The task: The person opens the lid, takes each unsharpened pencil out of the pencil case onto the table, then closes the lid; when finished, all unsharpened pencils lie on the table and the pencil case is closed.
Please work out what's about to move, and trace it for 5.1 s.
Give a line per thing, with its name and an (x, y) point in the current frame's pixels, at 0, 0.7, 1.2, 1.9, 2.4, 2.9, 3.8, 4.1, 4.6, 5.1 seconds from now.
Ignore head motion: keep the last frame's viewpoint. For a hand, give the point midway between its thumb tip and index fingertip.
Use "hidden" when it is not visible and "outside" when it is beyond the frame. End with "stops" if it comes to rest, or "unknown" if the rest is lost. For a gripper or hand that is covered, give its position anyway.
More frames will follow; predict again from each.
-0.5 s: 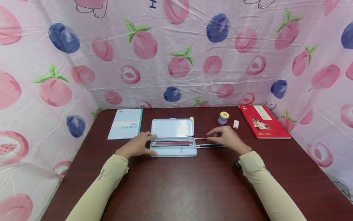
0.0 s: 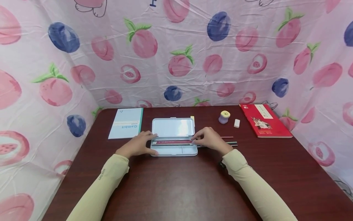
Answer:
black and silver pencil: (173, 144) (173, 144) (173, 144) (173, 144) (173, 144) (172, 142) (175, 142) (180, 141) (197, 142) (210, 144)
right hand: (195, 142) (194, 144) (195, 143) (195, 143) (194, 143) (194, 142) (198, 142) (204, 141) (221, 141) (234, 142)

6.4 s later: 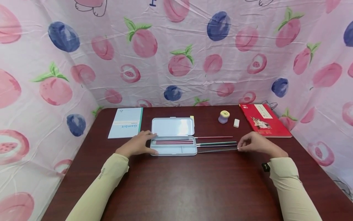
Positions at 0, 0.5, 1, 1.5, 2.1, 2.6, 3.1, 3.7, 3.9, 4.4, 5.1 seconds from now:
right hand: (242, 149) (240, 151) (239, 151) (229, 142) (203, 142) (195, 140) (194, 141) (193, 142) (194, 142) (195, 142) (201, 137)

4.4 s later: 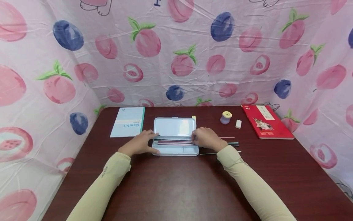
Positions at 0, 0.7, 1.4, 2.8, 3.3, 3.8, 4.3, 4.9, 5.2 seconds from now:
dark blue pencil: (175, 141) (180, 139) (198, 133) (215, 130) (214, 132) (214, 132) (215, 133) stops
right hand: (197, 142) (203, 137) (222, 132) (239, 131) (236, 131) (234, 132) (233, 132) (208, 133) (199, 141)

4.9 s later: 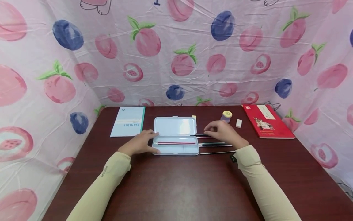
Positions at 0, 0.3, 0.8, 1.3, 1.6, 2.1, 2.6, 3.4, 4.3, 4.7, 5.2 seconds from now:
red striped pencil: (176, 142) (176, 142) (176, 142) (176, 142) (176, 142) (176, 142) (176, 141) (181, 142) (198, 147) (206, 154) (214, 156)
right hand: (209, 133) (200, 141) (196, 143) (196, 144) (196, 144) (196, 144) (196, 143) (202, 141) (222, 146) (231, 151) (239, 153)

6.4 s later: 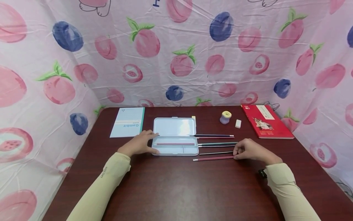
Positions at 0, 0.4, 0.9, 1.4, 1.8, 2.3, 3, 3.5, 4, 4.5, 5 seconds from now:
right hand: (237, 157) (232, 149) (214, 140) (196, 143) (195, 143) (195, 144) (195, 143) (195, 143) (195, 143) (195, 142) (200, 141)

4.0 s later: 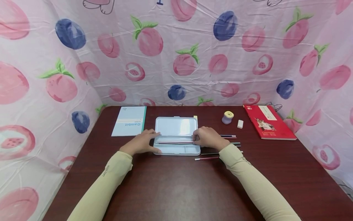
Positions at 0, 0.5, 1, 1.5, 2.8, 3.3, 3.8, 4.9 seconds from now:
red striped pencil: (177, 142) (177, 141) (181, 141) (190, 141) (210, 159) (214, 161) (216, 162) (217, 162)
right hand: (197, 143) (197, 142) (201, 141) (212, 141) (235, 156) (238, 161) (239, 162) (227, 145)

